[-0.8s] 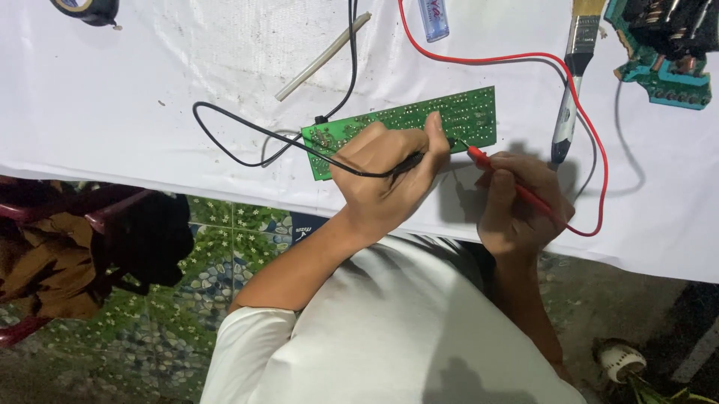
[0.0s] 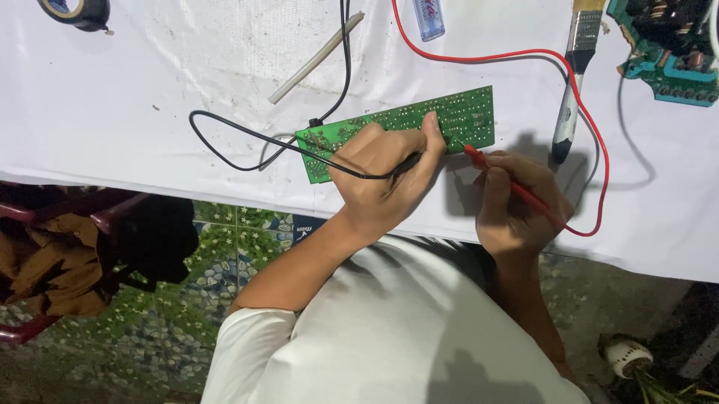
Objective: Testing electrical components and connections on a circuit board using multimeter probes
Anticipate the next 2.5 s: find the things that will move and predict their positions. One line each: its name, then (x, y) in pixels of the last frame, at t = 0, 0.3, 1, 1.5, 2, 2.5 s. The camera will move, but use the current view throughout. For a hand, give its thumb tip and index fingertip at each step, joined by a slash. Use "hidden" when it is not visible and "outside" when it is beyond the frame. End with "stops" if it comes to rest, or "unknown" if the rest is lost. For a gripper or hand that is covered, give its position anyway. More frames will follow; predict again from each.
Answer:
red multimeter probe: (513, 185) (512, 185) (517, 183) (516, 181) (514, 180) (535, 178)
black multimeter probe: (411, 162) (410, 160) (417, 151) (421, 149) (421, 147) (390, 157)
left hand: (432, 117)/(421, 154) (431, 115)/(421, 151) (441, 108)/(428, 144) (449, 108)/(434, 141) (448, 103)/(433, 138) (419, 109)/(407, 148)
right hand: (502, 167)/(499, 161) (500, 167)/(497, 162) (506, 165)/(503, 157) (505, 162)/(503, 159) (506, 163)/(501, 158) (527, 162)/(524, 151)

